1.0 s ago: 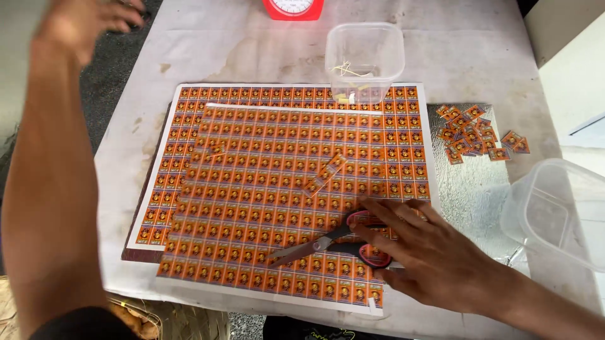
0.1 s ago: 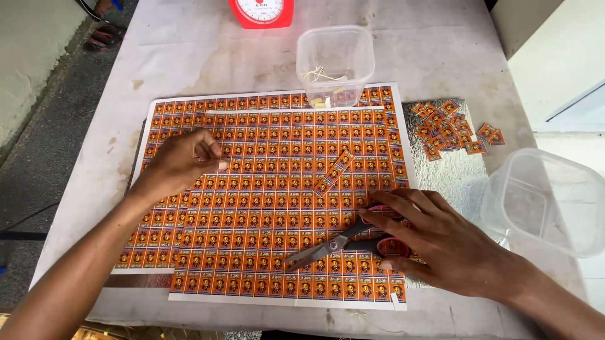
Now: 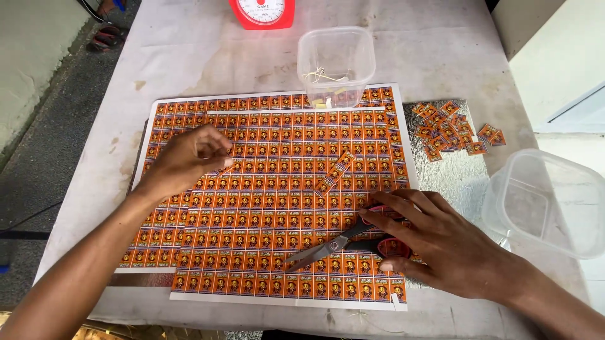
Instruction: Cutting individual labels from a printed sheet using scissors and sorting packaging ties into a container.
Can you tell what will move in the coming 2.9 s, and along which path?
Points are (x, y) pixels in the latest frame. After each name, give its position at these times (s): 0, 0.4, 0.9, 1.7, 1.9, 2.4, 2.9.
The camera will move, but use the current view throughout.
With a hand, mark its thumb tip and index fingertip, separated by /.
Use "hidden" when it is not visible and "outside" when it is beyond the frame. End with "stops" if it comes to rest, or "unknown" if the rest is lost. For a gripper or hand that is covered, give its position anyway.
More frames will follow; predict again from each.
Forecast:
single cut orange label: (225, 168) (227, 167) (229, 168) (224, 168) (231, 163) (223, 167) (222, 180)
left hand: (232, 165)/(233, 150) (225, 173)/(219, 166) (231, 174)/(224, 169) (223, 175)/(218, 169) (231, 171)/(229, 154) (223, 174)/(219, 168) (221, 186)/(218, 176)
right hand: (381, 266)/(362, 216) (383, 254)/(367, 215) (375, 254)/(368, 227) (371, 255)/(368, 235) (373, 247)/(364, 225) stops

